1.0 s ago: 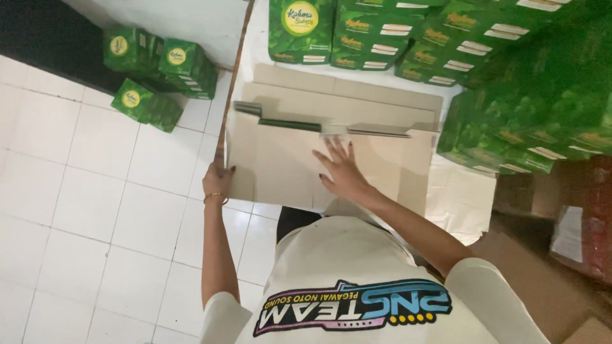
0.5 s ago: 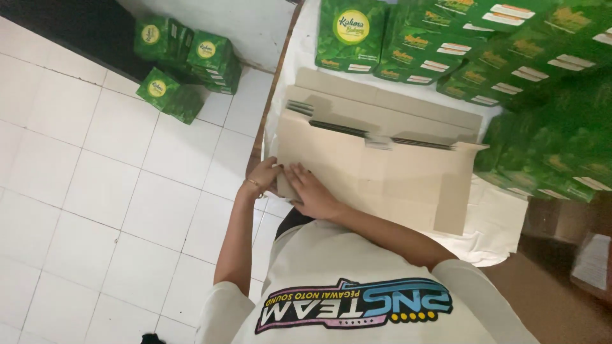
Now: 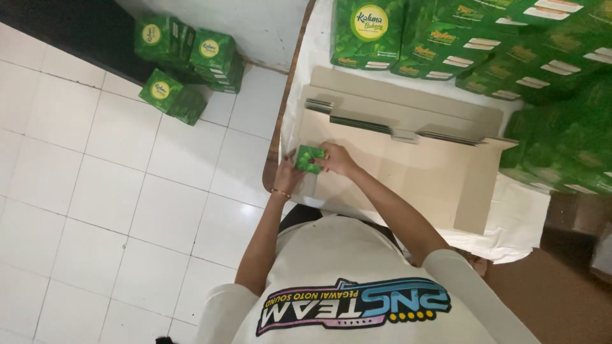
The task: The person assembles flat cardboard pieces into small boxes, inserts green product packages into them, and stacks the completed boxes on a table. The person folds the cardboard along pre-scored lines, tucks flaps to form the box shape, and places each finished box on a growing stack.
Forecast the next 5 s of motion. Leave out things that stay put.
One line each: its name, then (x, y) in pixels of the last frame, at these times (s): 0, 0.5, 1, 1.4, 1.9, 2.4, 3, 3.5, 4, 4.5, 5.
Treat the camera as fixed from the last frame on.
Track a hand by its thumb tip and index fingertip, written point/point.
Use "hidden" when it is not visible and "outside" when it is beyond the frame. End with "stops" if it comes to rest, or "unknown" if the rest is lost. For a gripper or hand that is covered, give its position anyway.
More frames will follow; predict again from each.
flat cardboard box blank with green printed underside: (392, 177) (392, 175) (393, 173) (391, 166) (388, 161) (393, 163) (382, 167) (381, 161) (369, 165) (359, 167) (358, 163)
left hand: (292, 159)/(291, 149) (305, 161)/(300, 160) (323, 168)/(313, 142) (326, 176)/(313, 142) (330, 171)/(307, 141) (329, 168)/(309, 139) (320, 173)/(308, 142) (351, 171)/(351, 166) (340, 181)/(339, 175) (365, 203)/(362, 177) (354, 196)/(364, 174)
right hand: (314, 164)/(318, 153) (337, 207)/(336, 172) (346, 165)/(345, 161) (339, 162)/(338, 149) (334, 153)/(329, 135) (338, 151)/(337, 134) (367, 219)/(373, 182) (372, 208)/(375, 179) (367, 168)/(371, 156) (365, 170)/(368, 155) (394, 214)/(391, 194)

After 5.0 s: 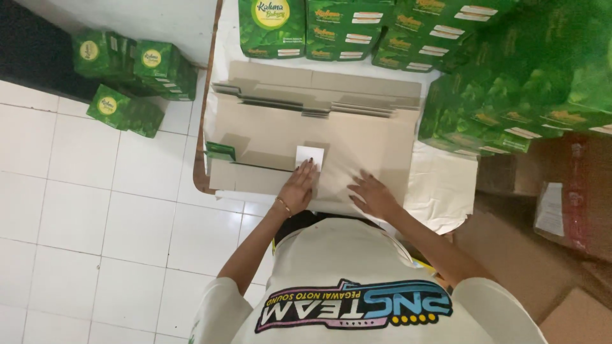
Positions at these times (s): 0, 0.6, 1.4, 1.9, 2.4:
left hand: (313, 189)/(317, 165) (312, 166)/(312, 159) (341, 188)/(346, 174) (347, 195)/(345, 163) (352, 200)/(351, 171)
right hand: (354, 201)/(348, 182) (344, 202)/(343, 169) (349, 179)/(348, 167) (359, 184)/(356, 154) (360, 184)/(366, 145)

